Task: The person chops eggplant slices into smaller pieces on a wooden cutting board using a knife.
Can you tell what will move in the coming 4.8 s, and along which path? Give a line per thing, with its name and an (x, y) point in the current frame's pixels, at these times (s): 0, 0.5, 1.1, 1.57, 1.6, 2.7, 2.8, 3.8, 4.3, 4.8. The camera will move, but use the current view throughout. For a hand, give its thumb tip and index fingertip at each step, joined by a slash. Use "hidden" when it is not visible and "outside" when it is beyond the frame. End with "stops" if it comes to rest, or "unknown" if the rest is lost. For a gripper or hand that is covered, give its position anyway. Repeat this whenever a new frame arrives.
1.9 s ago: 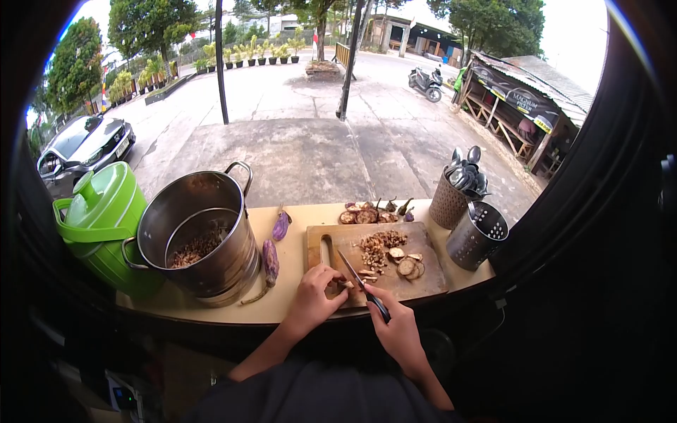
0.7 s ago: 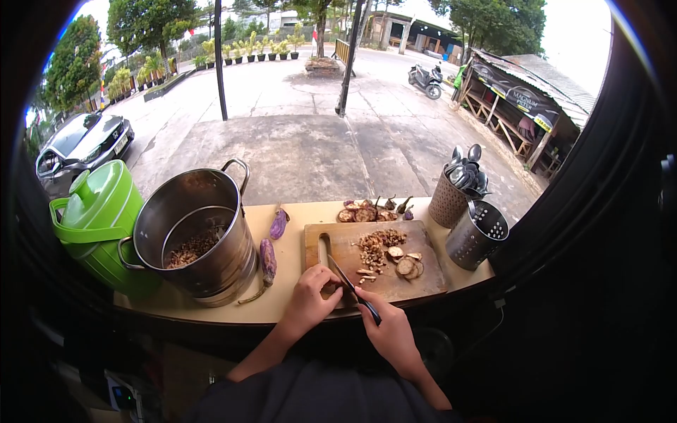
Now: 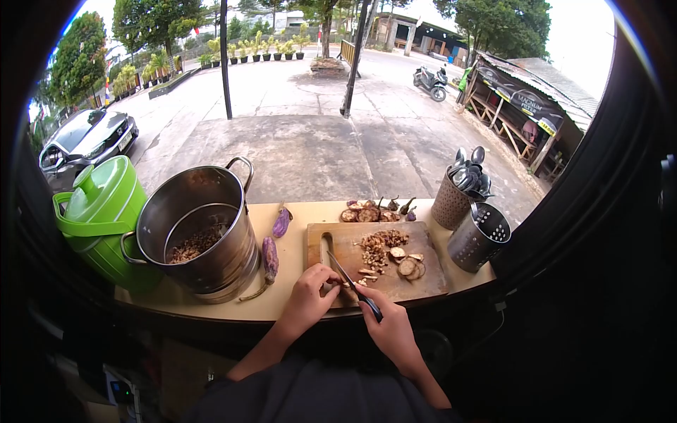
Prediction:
black-handled kitchen knife: (354, 287) (349, 281) (377, 289) (382, 296) (384, 298) (398, 261) (397, 260) (402, 274) (396, 307) (390, 276)
bunch of eggplant strips: (341, 284) (339, 283) (360, 282) (360, 280) (360, 280) (359, 268) (357, 267) (360, 265) (353, 254) (356, 269)
left hand: (338, 287)/(336, 280) (339, 287)/(334, 281) (354, 279)/(359, 268) (349, 282)/(353, 272) (349, 282)/(352, 271) (365, 273)/(360, 264) (360, 269)/(356, 260) (363, 272)/(360, 263) (354, 262)/(353, 252) (357, 275)/(356, 265)
right hand: (360, 304)/(359, 284) (354, 300)/(353, 282) (380, 302)/(388, 286) (387, 312)/(401, 296) (389, 313)/(403, 297) (397, 283)/(398, 268) (395, 284)/(398, 268) (402, 293)/(407, 279) (402, 320)/(404, 309) (395, 286)/(398, 278)

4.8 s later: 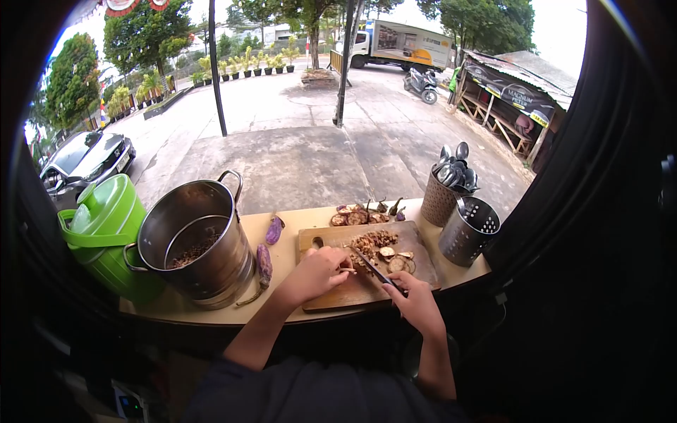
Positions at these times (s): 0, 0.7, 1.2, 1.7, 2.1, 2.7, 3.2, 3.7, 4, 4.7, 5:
black-handled kitchen knife: (379, 274) (378, 294) (375, 292) (370, 291) (366, 300) (356, 279) (362, 296) (351, 280) (360, 285) (349, 280) (355, 284)
left hand: (347, 275)/(345, 266) (352, 287)/(347, 275) (350, 286)/(345, 275) (348, 284)/(344, 276) (345, 285)/(339, 279) (346, 285)/(339, 280) (344, 286)/(337, 281) stops
right hand: (384, 284)/(387, 276) (383, 310)/(387, 298) (377, 307)/(380, 295) (371, 307)/(374, 289) (372, 318)/(371, 301) (361, 296)/(360, 280) (366, 310)/(365, 293) (356, 294)/(353, 277) (363, 302)/(363, 282) (354, 296)/(354, 280) (359, 302)/(359, 285)

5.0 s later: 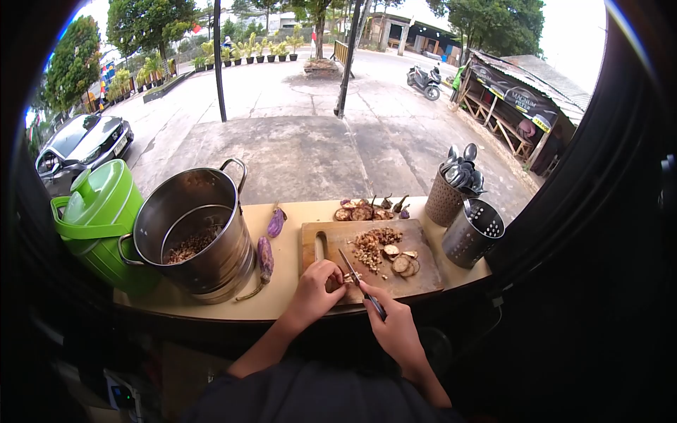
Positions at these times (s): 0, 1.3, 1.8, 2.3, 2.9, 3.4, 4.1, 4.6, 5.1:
black-handled kitchen knife: (361, 283) (356, 288) (353, 282) (391, 266) (402, 280) (401, 295) (414, 249) (422, 239) (420, 241)
bunch of eggplant strips: (348, 278) (342, 281) (345, 279) (361, 273) hidden hidden hidden hidden hidden
left hand: (344, 284)/(337, 279) (337, 281)/(336, 277) (340, 282)/(336, 277) (359, 256)/(360, 248) (371, 263)/(373, 256) (367, 244)/(366, 241) (368, 251)/(375, 240) (384, 263)/(388, 254) (395, 260)/(399, 256)
right hand: (364, 301)/(364, 284) (361, 304)/(361, 285) (359, 297)/(358, 279) (392, 284)/(406, 274) (404, 294)/(414, 280) (417, 304)/(420, 289) (422, 259)/(428, 254) (430, 249)/(432, 251) (428, 250)/(429, 252)

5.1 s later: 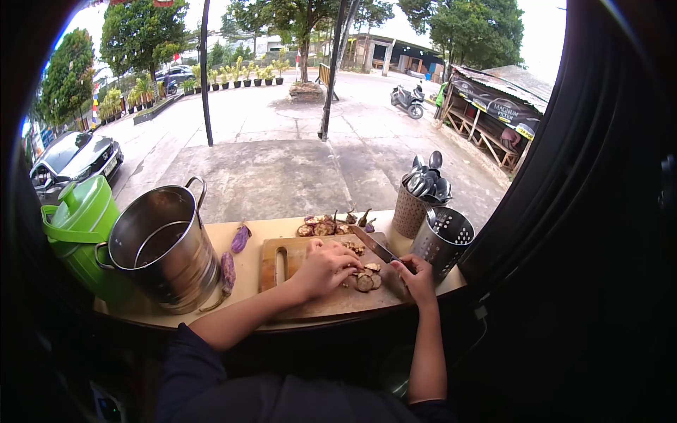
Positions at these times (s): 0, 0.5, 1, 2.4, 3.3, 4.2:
black-handled kitchen knife: (384, 254) (373, 268) (334, 311) (327, 308) (330, 318) (320, 307)
round eggplant slice: (354, 276) (302, 295) stops
left hand: (354, 272)/(358, 268) (302, 291)/(299, 285) (307, 302)/(299, 290) stops
right hand: (392, 263)/(395, 264) (383, 286)/(388, 275) (347, 333)/(345, 314) (337, 329)/(333, 309) (338, 340)/(335, 318) (331, 331)/(326, 310)

